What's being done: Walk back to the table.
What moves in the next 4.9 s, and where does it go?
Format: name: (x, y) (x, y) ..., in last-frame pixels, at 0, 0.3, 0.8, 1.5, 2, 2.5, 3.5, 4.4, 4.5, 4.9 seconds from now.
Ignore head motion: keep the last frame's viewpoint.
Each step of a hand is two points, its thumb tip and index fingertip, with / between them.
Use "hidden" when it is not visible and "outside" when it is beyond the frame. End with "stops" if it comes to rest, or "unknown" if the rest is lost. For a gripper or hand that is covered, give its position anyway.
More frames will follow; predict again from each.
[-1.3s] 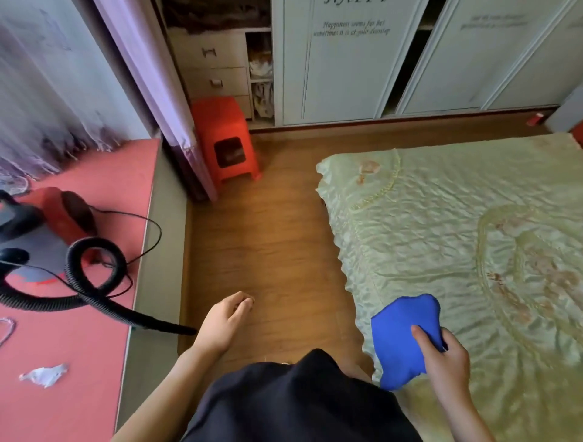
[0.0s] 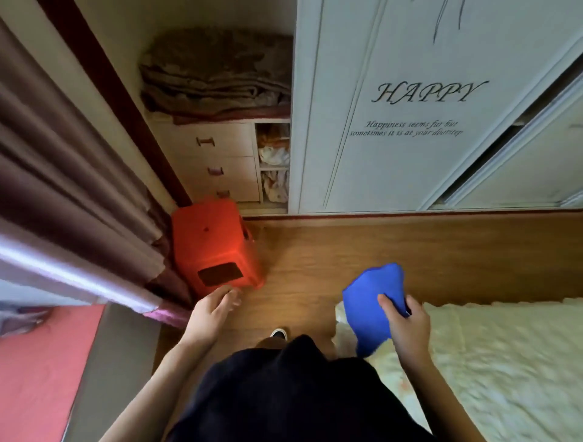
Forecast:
blue cloth: (373, 305) (418, 265) (473, 190) (573, 192) outside outside outside outside outside outside
left hand: (235, 292)/(245, 296) (317, 209)/(321, 216) (392, 146)/(390, 156) (514, 127)/(513, 134) outside outside outside outside outside outside
right hand: (380, 297)/(394, 317) (427, 262)/(433, 271) (483, 186)/(480, 197) (580, 192)/(577, 198) outside outside outside outside outside outside

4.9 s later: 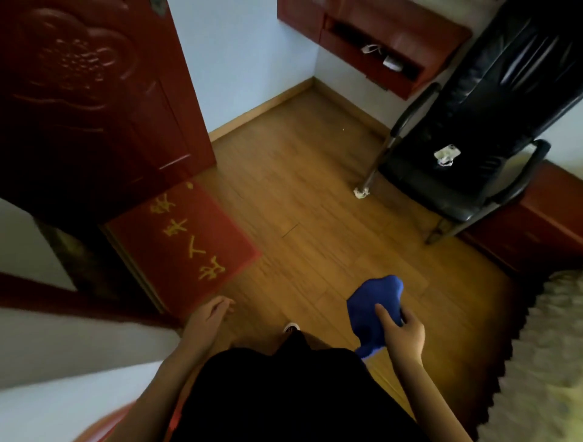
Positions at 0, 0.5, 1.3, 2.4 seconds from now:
blue cloth: (373, 312) (357, 173) (415, 94) outside
left hand: (227, 303)/(237, 308) (241, 174)/(249, 180) (331, 68)/(335, 74) (406, 4)/outside
right hand: (377, 304)/(383, 320) (361, 168)/(367, 177) (418, 91)/(420, 96) outside/(449, 1)

